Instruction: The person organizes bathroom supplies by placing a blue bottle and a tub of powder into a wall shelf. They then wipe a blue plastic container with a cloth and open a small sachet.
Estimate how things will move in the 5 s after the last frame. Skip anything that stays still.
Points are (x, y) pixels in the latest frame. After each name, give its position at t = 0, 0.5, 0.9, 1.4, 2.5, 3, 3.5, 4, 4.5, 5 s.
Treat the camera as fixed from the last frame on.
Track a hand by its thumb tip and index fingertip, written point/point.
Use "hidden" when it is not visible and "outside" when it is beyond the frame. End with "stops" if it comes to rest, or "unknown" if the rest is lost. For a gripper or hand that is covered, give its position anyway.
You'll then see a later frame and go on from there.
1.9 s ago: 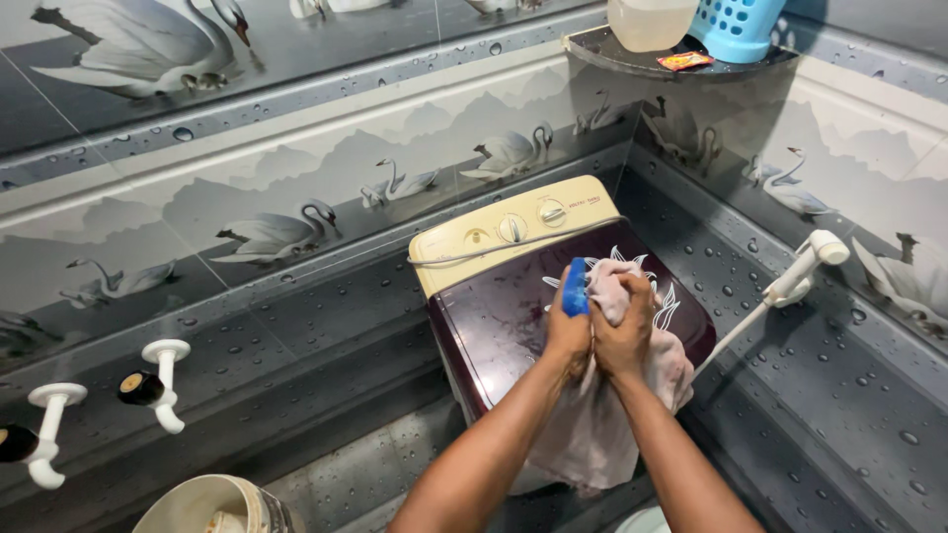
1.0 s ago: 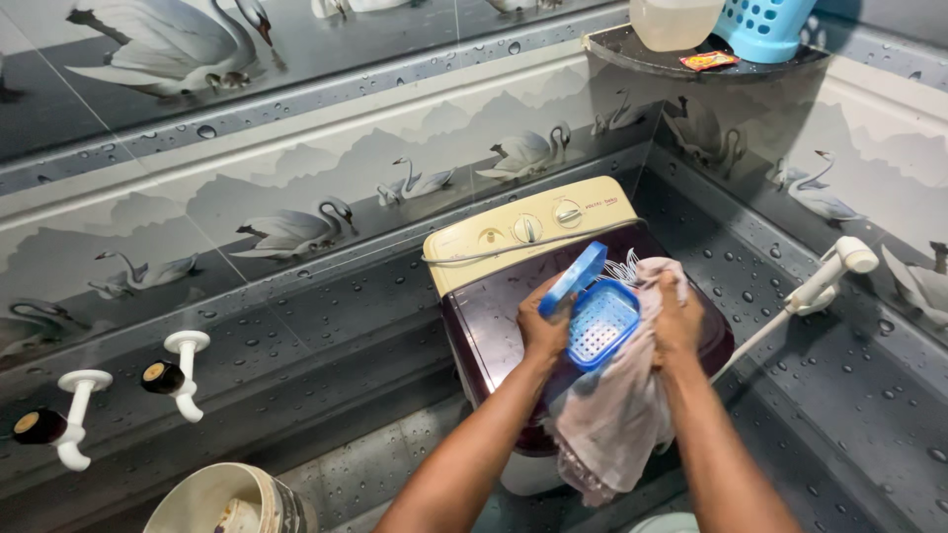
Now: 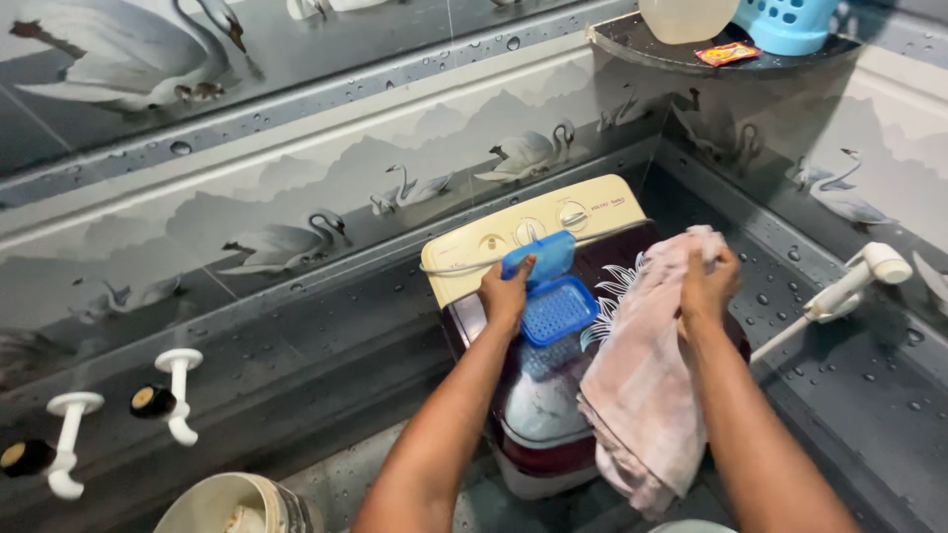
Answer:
blue plastic soap case: (552, 296) (568, 319) (572, 317) (553, 331) stops
pink cloth: (652, 370) (638, 366) (640, 366) (627, 363) stops
red and green soap carton: hidden hidden hidden outside outside outside outside (492, 109) (400, 165) (435, 178)
left hand: (533, 258)/(521, 269) (559, 267)/(534, 264) (561, 298)/(535, 240) (615, 199)/(603, 161) (739, 35)/outside (787, 11)/outside outside (473, 111)/(470, 87) (381, 136)/(380, 143) (402, 154)/(417, 161)
right hand: (688, 252)/(719, 252) (615, 279)/(622, 270) (618, 271)/(622, 262) (672, 191)/(678, 178) outside outside outside (525, 115)/(523, 73) (431, 165)/(427, 144) (467, 161)/(465, 155)

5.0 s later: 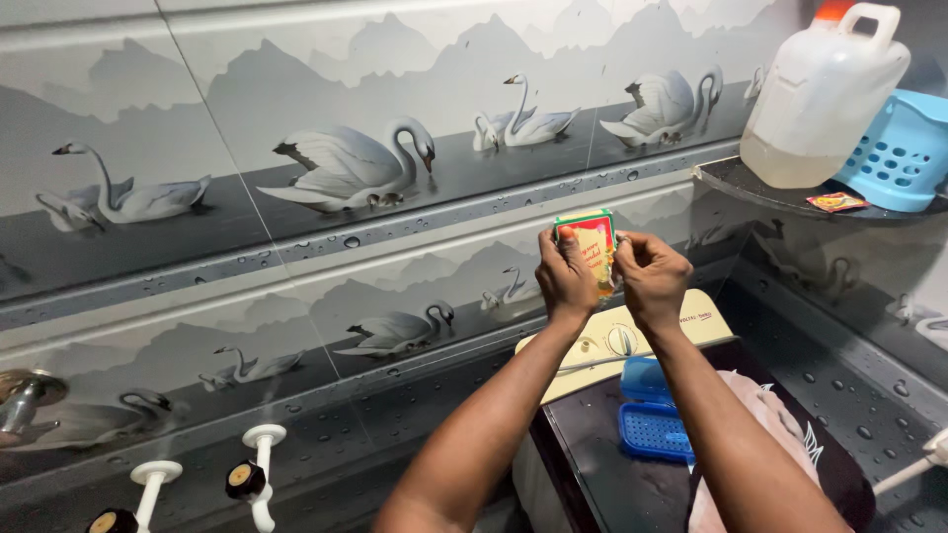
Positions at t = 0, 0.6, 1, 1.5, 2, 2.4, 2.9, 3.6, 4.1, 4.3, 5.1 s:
red and green soap carton: (588, 252) (583, 268) (560, 266) (548, 289) (555, 298) (569, 300) (575, 297) (553, 296) (567, 306) (552, 312) (562, 331)
orange soap bar: hidden (614, 278) (607, 301) (599, 328) (610, 335) (595, 323) (580, 311) (551, 313) (570, 317) (600, 314) (665, 394)
left hand: (567, 229)/(567, 235) (542, 245)/(582, 254) (588, 265)/(549, 254) (551, 283)/(548, 272) (552, 293)/(545, 270) (578, 309)/(574, 282) (540, 298)/(554, 284) (511, 294)/(528, 282) (517, 287)/(556, 286) (520, 291)/(546, 288) (540, 318)/(542, 316)
right hand: (620, 240)/(616, 234) (617, 247)/(597, 248) (581, 265)/(575, 262) (565, 267)/(555, 273) (575, 288)/(571, 251) (588, 286)/(581, 259) (601, 268)/(597, 270) (583, 273)/(596, 250) (558, 324)/(553, 295) (591, 303)/(581, 294) (667, 416)/(656, 382)

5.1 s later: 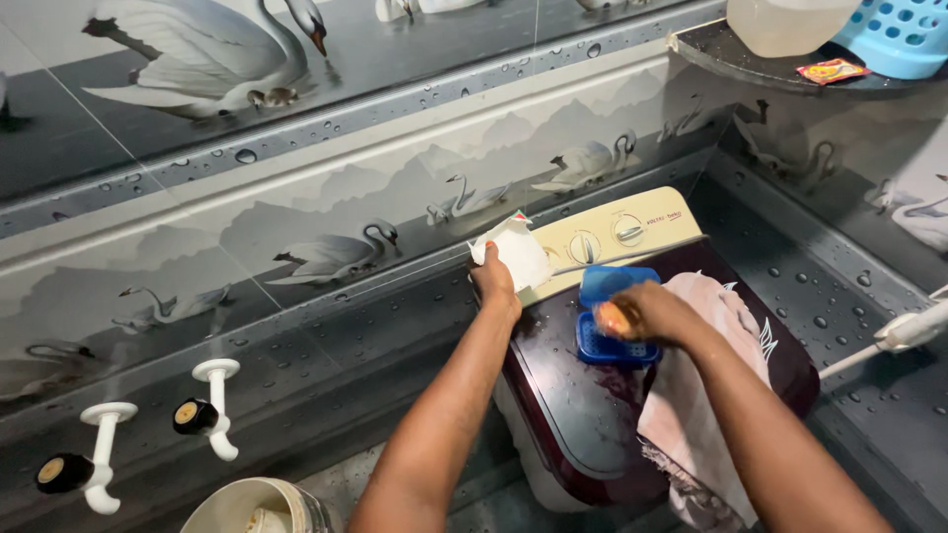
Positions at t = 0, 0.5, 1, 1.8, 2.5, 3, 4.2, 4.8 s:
blue plastic soap case: (613, 318) (613, 318) (613, 318) (613, 318) (605, 329) (613, 348) (579, 333) (616, 325)
red and green soap carton: (515, 256) (505, 269) (497, 269) (424, 307) (498, 328) (569, 337) (509, 334) (418, 311)
orange soap bar: (615, 318) (640, 359) (640, 359) (640, 359) (640, 359) hidden hidden hidden
left hand: (491, 244)/(494, 242) (488, 268)/(483, 251) (456, 261)/(485, 260) (416, 315)/(408, 291) (481, 307)/(490, 304) (556, 314)/(565, 307) (475, 306)/(495, 321) (383, 285)/(391, 296)
right hand: (623, 334)/(613, 301) (590, 275)/(594, 263) (512, 279)/(515, 263) (438, 317)/(433, 302) (601, 311)/(620, 263) (646, 363)/(618, 346) (591, 356)/(587, 323) (413, 325)/(412, 262)

